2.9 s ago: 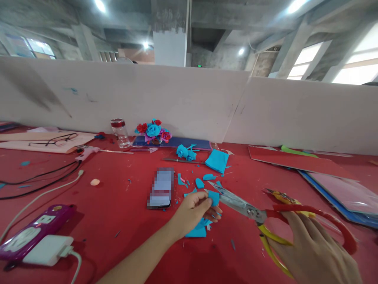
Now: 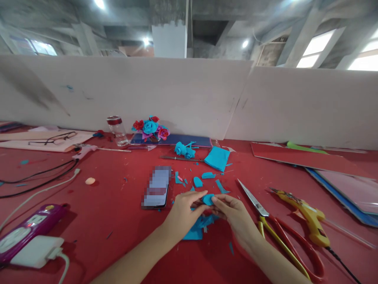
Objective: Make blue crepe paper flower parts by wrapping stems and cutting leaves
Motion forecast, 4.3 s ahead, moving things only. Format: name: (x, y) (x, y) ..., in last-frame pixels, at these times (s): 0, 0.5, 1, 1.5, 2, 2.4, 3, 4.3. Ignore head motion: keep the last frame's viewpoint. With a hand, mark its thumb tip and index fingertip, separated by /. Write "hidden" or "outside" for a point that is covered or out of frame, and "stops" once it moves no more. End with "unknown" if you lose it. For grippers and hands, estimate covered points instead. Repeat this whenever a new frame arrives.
small blue crepe paper leaf: (209, 200) (207, 198) (208, 199) (211, 178) (208, 183) stops
notched blue crepe paper sheet: (196, 230) (196, 230) (196, 230) (196, 230) (194, 227) (199, 225) (209, 219) (207, 223)
left hand: (208, 206)/(210, 191) (204, 198)/(208, 189) (206, 196)/(210, 190) (193, 206)/(196, 196) (191, 209)/(192, 208) (190, 208)/(192, 206) (205, 209)/(205, 201) (212, 206)/(207, 207)
right hand: (212, 197)/(211, 199) (211, 198)/(209, 201) (210, 200)/(210, 203) (216, 184)/(213, 190) (211, 207)/(208, 202) (217, 206)/(210, 210) (215, 202)/(210, 194) (216, 205)/(211, 204)

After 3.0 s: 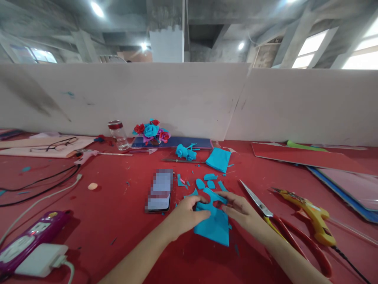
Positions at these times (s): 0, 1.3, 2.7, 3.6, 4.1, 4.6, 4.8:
notched blue crepe paper sheet: (214, 221) (212, 226) (227, 187) (213, 200) (210, 196) (211, 208) (210, 209)
left hand: (209, 212)/(209, 203) (216, 208)/(211, 209) (208, 211)/(207, 195) (208, 199)/(204, 185) (205, 190)/(203, 183) (202, 187)/(195, 201) (202, 188)/(194, 203)
right hand: (219, 203)/(213, 195) (220, 207)/(215, 205) (233, 186)/(233, 189) (220, 194)/(218, 203) (217, 199)/(219, 209) (219, 198)/(217, 194) (218, 202)/(213, 198)

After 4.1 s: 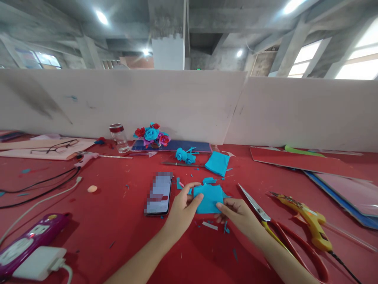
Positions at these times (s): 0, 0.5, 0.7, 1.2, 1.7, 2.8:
notched blue crepe paper sheet: (209, 199) (209, 210) (209, 212) (209, 198) (198, 189) (192, 182)
left hand: (203, 193)/(202, 186) (200, 191)/(193, 205) (201, 191)/(193, 206) (211, 204)/(212, 187) (203, 198)/(206, 190) (200, 192)/(198, 177)
right hand: (215, 202)/(218, 213) (217, 201)/(216, 198) (216, 205)/(212, 201) (215, 203)/(216, 210) (279, 239)/(273, 235) unknown

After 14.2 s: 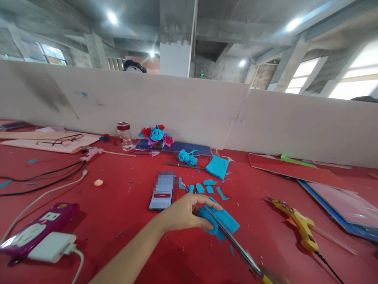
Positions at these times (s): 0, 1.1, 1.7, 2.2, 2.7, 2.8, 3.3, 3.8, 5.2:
scissors with red and yellow handles: hidden hidden hidden hidden hidden (233, 204) (241, 204) (232, 225) hidden
notched blue crepe paper sheet: (219, 221) (219, 227) (219, 233) (212, 214) (214, 221) (212, 220) (209, 219) (210, 215) (210, 215)
small blue crepe paper cutout: hidden hidden hidden hidden hidden hidden (215, 204) (202, 194) (191, 183)
left hand: (215, 232)/(223, 211) (215, 240)/(223, 219) (212, 249)/(223, 223) (212, 226)/(214, 205) (221, 231)/(217, 212) (219, 230)/(215, 212) (214, 203)/(213, 207) (203, 190)/(197, 197) (193, 181)/(193, 182)

